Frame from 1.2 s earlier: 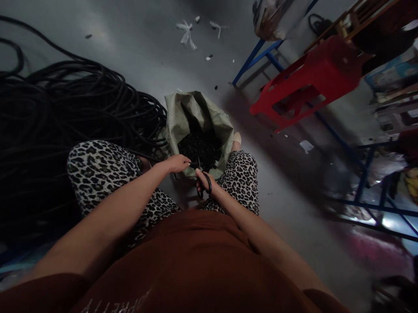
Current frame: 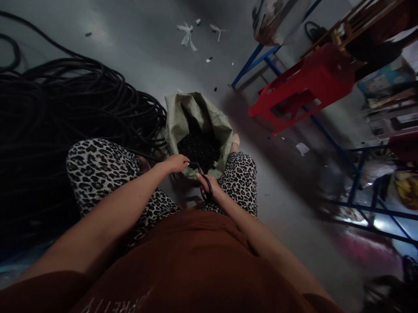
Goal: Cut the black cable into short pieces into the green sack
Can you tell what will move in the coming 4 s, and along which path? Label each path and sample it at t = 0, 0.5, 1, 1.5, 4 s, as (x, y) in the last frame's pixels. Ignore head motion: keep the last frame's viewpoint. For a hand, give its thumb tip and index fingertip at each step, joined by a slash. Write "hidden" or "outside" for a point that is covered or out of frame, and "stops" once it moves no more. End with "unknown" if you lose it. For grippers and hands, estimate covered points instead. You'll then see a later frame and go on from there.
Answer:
black-handled scissors: (204, 180) (200, 178) (199, 177) (199, 178) (213, 140)
long black cable: (192, 163) (192, 161) (192, 162) (193, 165) (144, 127)
left hand: (188, 164)/(189, 165) (188, 162)/(190, 163) (189, 163)/(190, 164) (189, 165)/(191, 167) (90, 128)/(96, 135)
right hand: (196, 173)/(199, 182) (193, 171)/(193, 178) (193, 171)/(192, 178) (192, 171)/(191, 178) (205, 126)/(205, 128)

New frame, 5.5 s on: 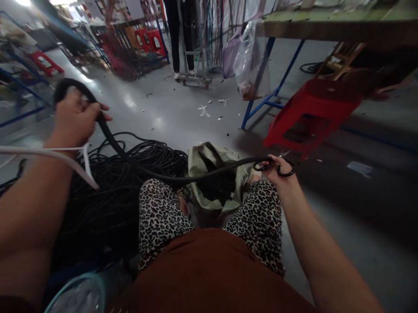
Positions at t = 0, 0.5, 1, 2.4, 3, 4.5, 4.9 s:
black-handled scissors: (274, 166) (313, 181) (233, 175) (221, 203) (221, 201) (219, 204) (220, 205)
long black cable: (147, 172) (193, 164) (198, 177) (211, 187) (211, 188) (212, 193) (212, 194)
left hand: (100, 104)/(97, 103) (161, 114)/(157, 110) (173, 144)/(171, 142) (207, 187)/(210, 188) (206, 190)/(209, 190) (208, 193)/(211, 194) (209, 194)/(211, 194)
right hand: (270, 157)/(272, 157) (309, 171)/(313, 172) (225, 171)/(229, 168) (214, 199)/(216, 200) (215, 198)/(216, 201) (213, 199)/(215, 206) (214, 200)/(216, 206)

